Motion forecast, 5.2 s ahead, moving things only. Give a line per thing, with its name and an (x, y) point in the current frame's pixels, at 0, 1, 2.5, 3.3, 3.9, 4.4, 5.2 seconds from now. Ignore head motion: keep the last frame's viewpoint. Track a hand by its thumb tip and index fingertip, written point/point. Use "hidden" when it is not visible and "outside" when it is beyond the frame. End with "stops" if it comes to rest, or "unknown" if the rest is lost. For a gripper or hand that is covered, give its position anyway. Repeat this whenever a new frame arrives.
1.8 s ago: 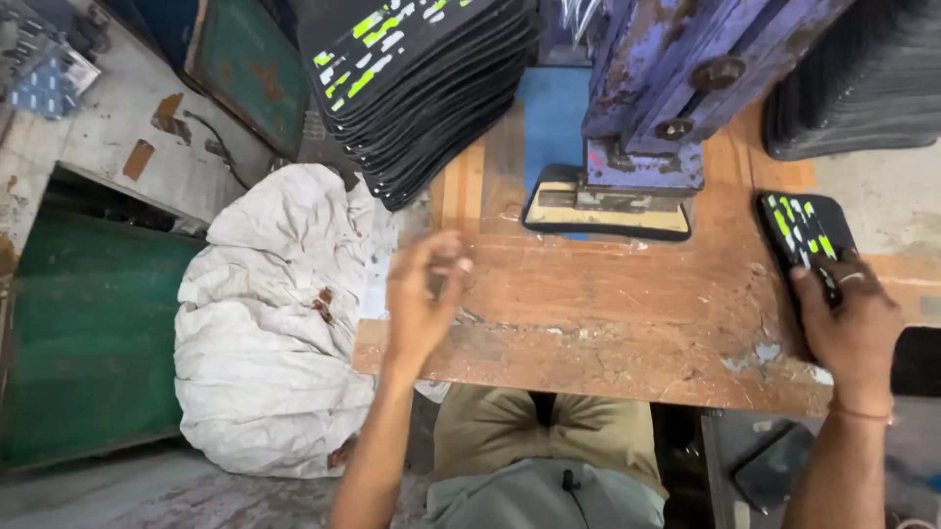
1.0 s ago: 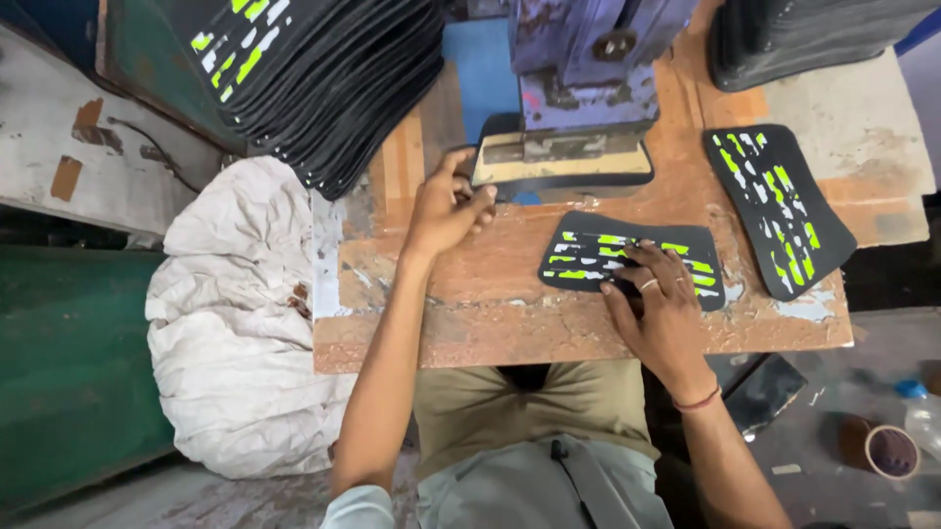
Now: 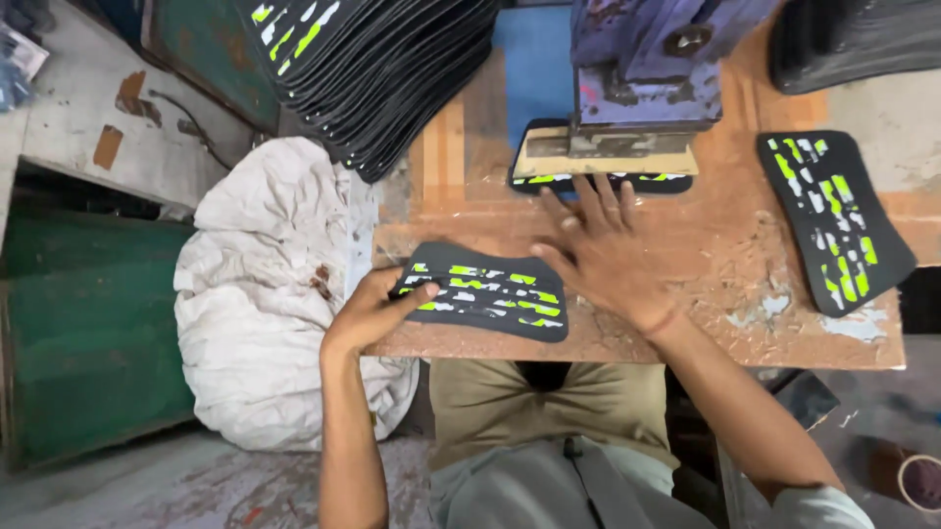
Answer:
black panel with green and white print: (482, 291) outside (309, 11) hidden hidden hidden hidden
black panel with green and white print: (603, 165) (610, 159) (512, 266) (482, 284) (375, 28) outside outside
black panel with green and white print: (832, 220) (832, 220) (712, 255) (613, 161) (613, 161) (613, 161) (619, 156)
black panel with green and white print: hidden hidden (840, 216) (840, 216) (840, 216) (840, 213) (682, 267)
left hand: (435, 291)/(436, 284) outside (438, 302)/(444, 261) (428, 287)/(430, 280) (294, 70)/(272, 40) (435, 189)/(424, 163) (542, 180)/(529, 145)
right hand: (537, 251)/(548, 193) (693, 262)/(715, 235) (609, 330)/(647, 268) (571, 296)/(580, 238) (624, 303)/(640, 270) (842, 237)/(846, 230) (639, 295)/(656, 279)

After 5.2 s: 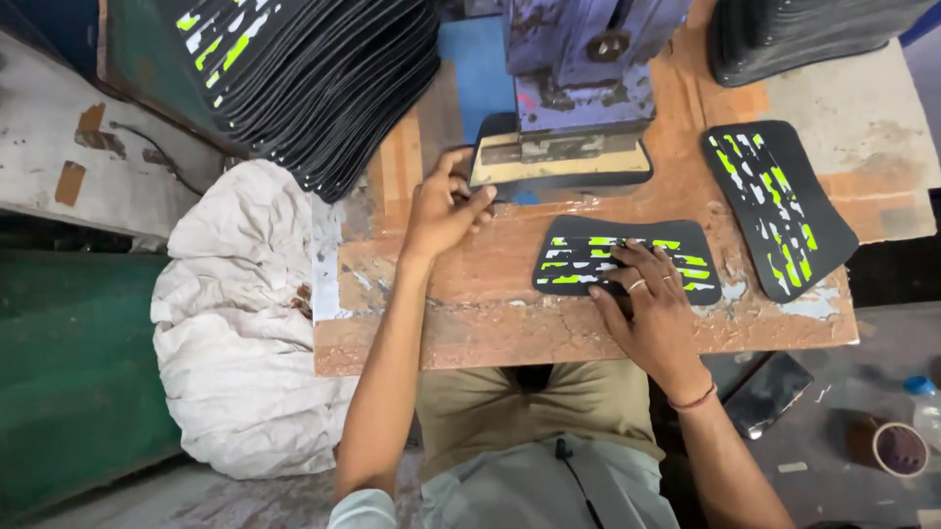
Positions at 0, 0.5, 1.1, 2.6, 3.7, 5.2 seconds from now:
black panel with green and white print: (562, 159) (434, 293) (465, 277) (245, 54) stops
black panel with green and white print: (626, 260) (615, 182) (552, 162) (552, 162) (439, 304) (435, 286)
black panel with green and white print: (773, 210) (773, 210) (773, 210) (614, 255) (545, 167) (552, 170)
left hand: (492, 188)/(476, 156) (371, 322)/(376, 310) (395, 299)/(400, 300) (447, 248)/(419, 211) (396, 308)/(397, 308) (384, 294)/(386, 277)
right hand: (594, 291)/(608, 274) (544, 252)/(573, 185) (525, 287)/(530, 227) (589, 284)/(603, 265) (488, 250)/(500, 187) (529, 300)/(531, 248)

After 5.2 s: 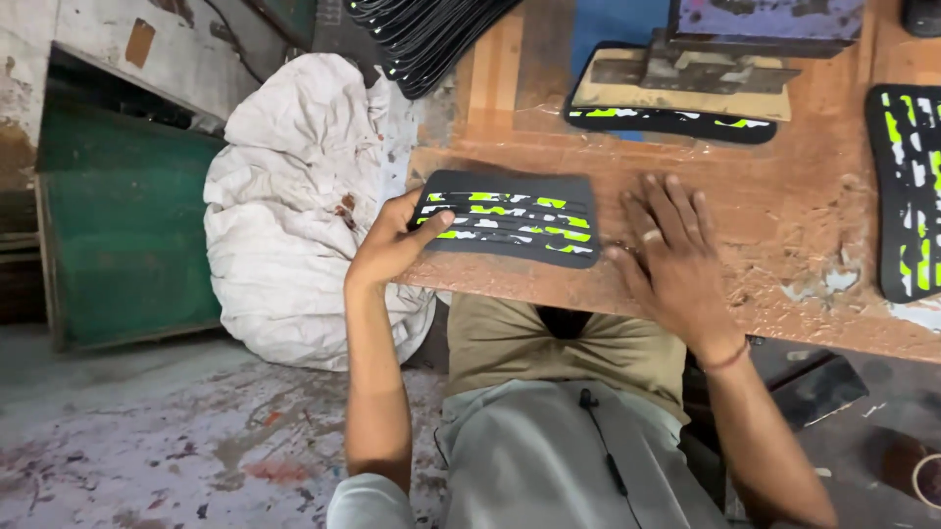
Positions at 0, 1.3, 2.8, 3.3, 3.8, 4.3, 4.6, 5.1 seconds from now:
black panel with green and white print: (507, 219) (509, 229) (509, 229) (509, 229) (515, 225) outside stops
black panel with green and white print: (910, 191) (910, 191) (910, 191) (910, 191) (932, 166) (902, 236) (754, 255) (753, 251)
left hand: (453, 217)/(457, 200) (453, 288)/(444, 261) (456, 297)/(456, 279) (486, 268)/(449, 217) (449, 220)/(445, 204) outside (522, 187)/(509, 143) (569, 142)/(530, 79)
right hand: (609, 254)/(627, 198) (785, 310)/(837, 298) (779, 310)/(816, 311) (835, 365)/(838, 368) (880, 209)/(940, 193) (921, 255)/(929, 237) (698, 276)/(727, 246) (674, 278)/(696, 248)

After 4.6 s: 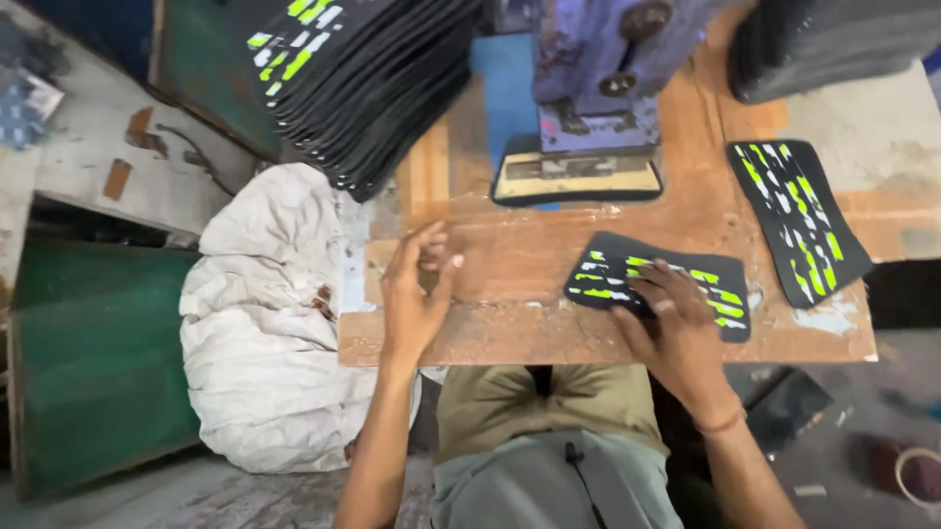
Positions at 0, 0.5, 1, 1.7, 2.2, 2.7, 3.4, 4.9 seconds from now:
black panel with green and white print: (576, 179) (576, 179) (515, 254) (461, 316) (468, 315) (399, 223) (273, 56) hidden
black panel with green and white print: (657, 287) (654, 284) (660, 275) (559, 179) (565, 187) (565, 187) (565, 187) (458, 304)
black panel with green and white print: (794, 220) (794, 220) (794, 220) (794, 220) (794, 220) (790, 207) (635, 274) (570, 186)
left hand: (455, 260)/(437, 226) (492, 216)/(450, 170) (450, 282)/(449, 244) (387, 286)/(408, 300) (417, 307)/(419, 297) unknown
right hand: (621, 312)/(637, 282) (602, 316)/(613, 288) (588, 349)/(618, 287) (525, 277)/(532, 223) (572, 315)/(579, 269) (792, 252)/(797, 248) (595, 306)/(609, 285) (556, 325)/(559, 275)

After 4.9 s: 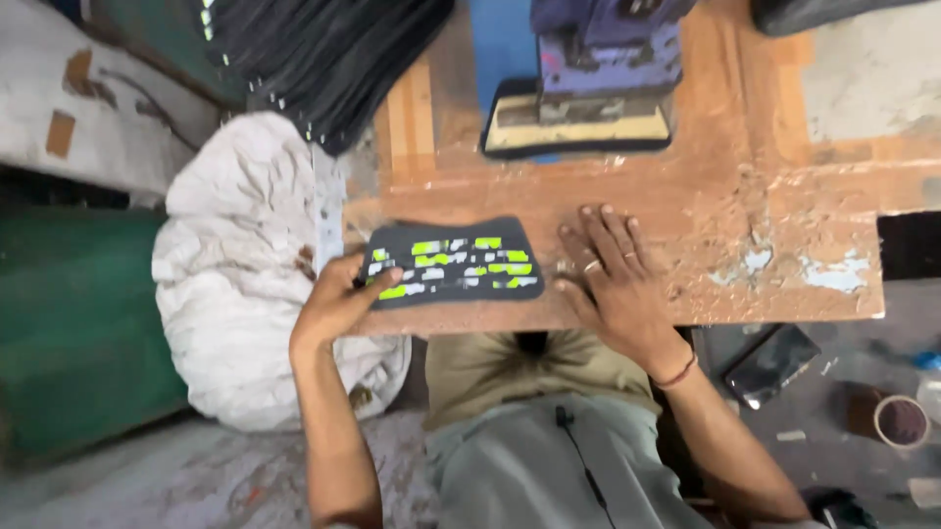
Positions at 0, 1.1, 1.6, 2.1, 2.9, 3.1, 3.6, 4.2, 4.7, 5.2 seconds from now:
black panel with green and white print: (453, 263) (218, 2) (218, 2) (218, 2) (218, 2) (218, 2) (218, 2) (218, 2) (218, 2) hidden
black panel with green and white print: (578, 128) (578, 128) (578, 128) (599, 127) (422, 276) (421, 276) (420, 268) (420, 268) (422, 263) outside
black panel with green and white print: hidden hidden hidden hidden (644, 225) (621, 134) (573, 127) stops
left hand: (400, 274)/(402, 265) (434, 190)/(421, 159) (475, 176)/(436, 130) (521, 145)/(524, 122) (372, 289)/(370, 288) (377, 282)/(378, 278) (379, 273)/(382, 267) (376, 285)/(377, 267) (373, 279)/(373, 269) outside
right hand: (559, 286)/(565, 231) (573, 280)/(581, 228) (815, 117)/(809, 98) outside (580, 310)/(598, 241) (543, 191)/(581, 138) (485, 206)/(500, 143) (530, 261)/(535, 203) (561, 297)/(567, 245) (568, 294)/(575, 244)

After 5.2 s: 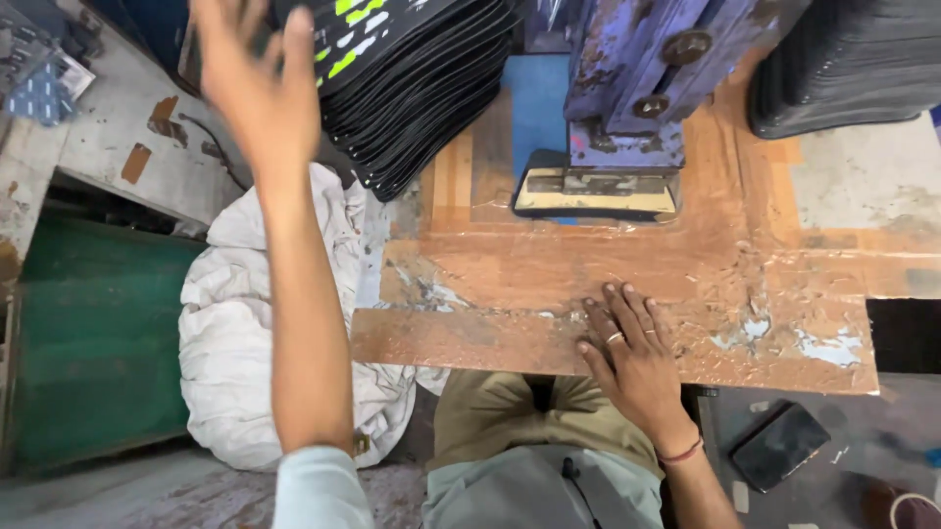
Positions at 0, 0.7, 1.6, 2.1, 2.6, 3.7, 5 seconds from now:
black panel with green and white print: (595, 195) (595, 195) (527, 269) (348, 24) (405, 13) stops
tall stack of black panels: (850, 66) (850, 66) (850, 66) (850, 66) (850, 66) (850, 66) outside
left hand: (296, 13)/outside (482, 249)/(457, 218) (468, 307)/(470, 293) (281, 81)/(301, 8) (430, 185)/(403, 133) (743, 293)/(717, 204) (808, 177)/(753, 120)
right hand: (583, 347)/(591, 300) (601, 336)/(607, 307) (607, 328)/(613, 306) (606, 334)/(610, 313) (600, 332)/(605, 310) outside outside

